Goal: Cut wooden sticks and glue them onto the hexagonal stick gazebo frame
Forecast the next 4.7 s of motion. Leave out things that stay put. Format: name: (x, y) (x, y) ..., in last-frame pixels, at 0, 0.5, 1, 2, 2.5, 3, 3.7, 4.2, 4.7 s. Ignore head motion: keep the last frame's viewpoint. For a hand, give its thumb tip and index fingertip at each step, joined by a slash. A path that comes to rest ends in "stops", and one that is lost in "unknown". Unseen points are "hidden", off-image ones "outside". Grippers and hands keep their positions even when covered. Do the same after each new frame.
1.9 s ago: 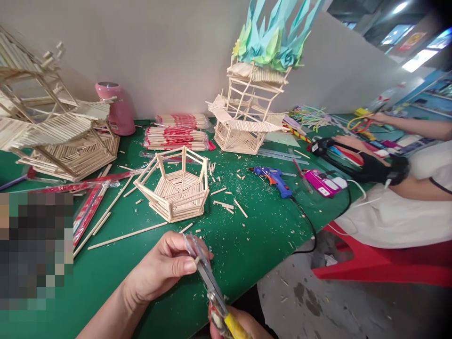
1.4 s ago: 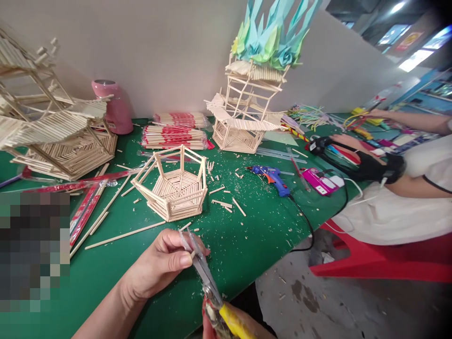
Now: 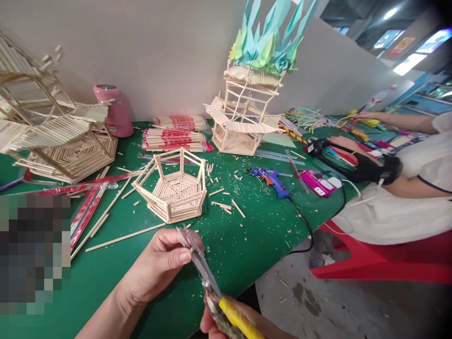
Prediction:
scissors with yellow and red handles: (213, 291) (213, 286) (216, 290) (216, 284) (215, 296) (218, 300) (216, 295) stops
short wooden stick piece: (191, 250) (193, 245) (191, 254) (190, 247) (184, 258) (186, 265) (191, 256) (189, 262) (188, 260)
left hand: (192, 254)/(200, 248) (192, 247)/(199, 245) (191, 258)/(199, 251) (191, 253)/(201, 246) (184, 267)/(192, 260) (189, 281)/(195, 267) (192, 264)/(199, 260) (190, 269)/(198, 261) (187, 268)/(196, 260)
right hand: (210, 301)/(205, 326) (205, 305)/(199, 322) (202, 297)/(201, 328) (206, 280)/(206, 310) (201, 297)/(200, 334) (210, 308)/outside (204, 291)/(199, 329) unknown

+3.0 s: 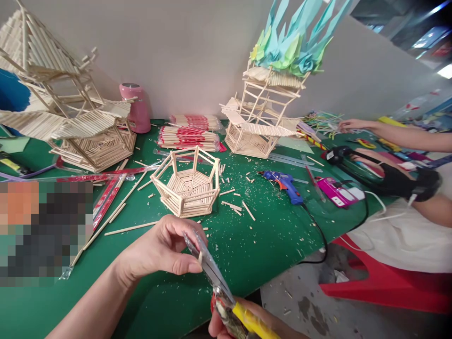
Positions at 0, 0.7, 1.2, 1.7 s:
short wooden stick piece: (200, 257) (205, 249) (203, 254) (202, 252)
left hand: (203, 272)/(208, 260) (207, 256)/(212, 254) (204, 261)/(211, 255) (201, 260)/(209, 254)
right hand: (218, 303)/(214, 336) (211, 286)/(205, 322) unknown

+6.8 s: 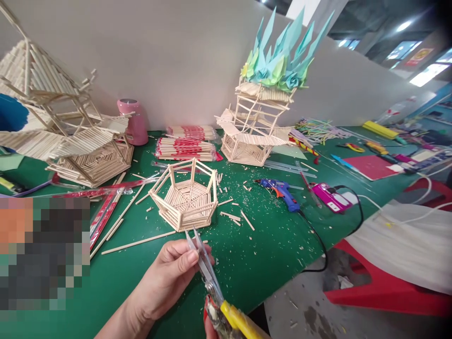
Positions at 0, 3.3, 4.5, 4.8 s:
left hand: (200, 253)/(209, 252) (200, 256)/(207, 261) (201, 247)/(205, 257) (199, 251)/(207, 249)

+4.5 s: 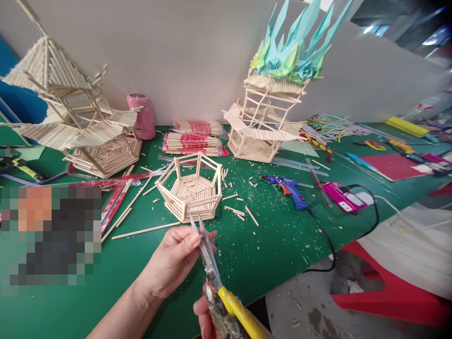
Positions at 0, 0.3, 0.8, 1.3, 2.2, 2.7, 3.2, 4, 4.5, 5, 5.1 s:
scissors with yellow and red handles: (215, 282) (215, 282) (215, 278) (216, 285) (216, 284) (216, 283) (217, 283) hidden hidden hidden (258, 251)
short wooden stick piece: (199, 237) (199, 238) (200, 233) (198, 239) (197, 237) (189, 236) (195, 233) (195, 236) (196, 236) (191, 237) (198, 244)
left hand: (204, 235)/(208, 245) (202, 239)/(209, 238) (203, 233)/(208, 236) (199, 237)/(207, 238) (202, 234)/(210, 243) (188, 235)/(195, 234) (196, 232)/(202, 233) (199, 233)/(199, 245) (198, 233)/(200, 246) (193, 232)/(196, 240) (197, 240)/(200, 244)
right hand: (207, 303)/(190, 311) (199, 292)/(195, 314) (201, 291)/(195, 310) (221, 309)/(196, 313) (205, 286)/(188, 320) unknown

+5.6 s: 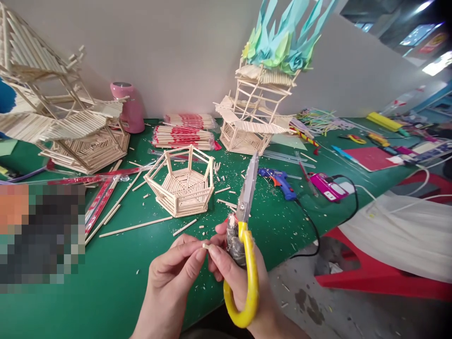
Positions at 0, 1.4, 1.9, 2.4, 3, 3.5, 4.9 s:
scissors with yellow and red handles: (242, 220) (226, 272) (226, 269) (224, 268) (221, 269) hidden (208, 250)
short wooden stick piece: (206, 246) (196, 230) (199, 228) (200, 228) (200, 232) (191, 234) (174, 233)
left hand: (205, 253)/(209, 248) (186, 241)/(199, 233) (192, 236)/(200, 233) (196, 241)/(202, 232) (199, 237)/(199, 255) (191, 236)/(194, 261) (178, 236)/(183, 249)
right hand: (212, 244)/(217, 234) (217, 316)/(212, 276) (215, 256)/(215, 277) (214, 289)/(217, 279) (214, 268)/(217, 275) unknown

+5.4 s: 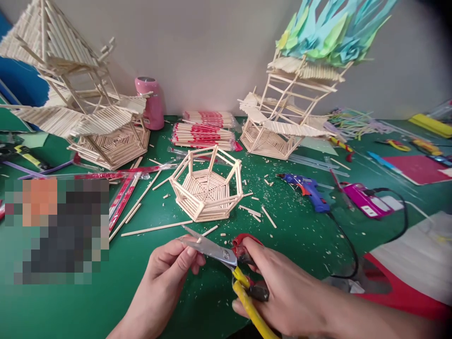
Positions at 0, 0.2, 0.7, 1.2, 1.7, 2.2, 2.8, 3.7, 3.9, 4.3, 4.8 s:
scissors with yellow and red handles: (231, 260) (233, 263) (237, 272) (240, 274) (246, 277) (243, 274) (248, 276) (239, 261) (238, 262) (238, 265) (233, 248)
short wooden stick piece: (198, 242) (201, 245) (204, 250) (209, 255) (214, 265) (214, 260) (219, 267) (213, 243) (213, 244) (214, 243) (210, 236)
left hand: (197, 246)/(202, 266) (201, 251)/(207, 267) (198, 261)/(219, 263) (207, 263)/(223, 277) (212, 273)/(222, 284) (214, 265)/(219, 271) (218, 273)/(223, 276) (215, 249)/(219, 263) (213, 252)/(219, 269) (215, 253)/(221, 273) (214, 238)/(213, 258)
right hand: (240, 298)/(242, 267) (241, 313)/(244, 269) (247, 308)/(248, 283) (251, 311)/(251, 284) (257, 313)/(255, 282) (254, 309)/(255, 281) (261, 310)/(260, 280) (241, 291)/(243, 265) (245, 297)/(245, 268) (246, 299)/(246, 275) (244, 263)/(251, 250)

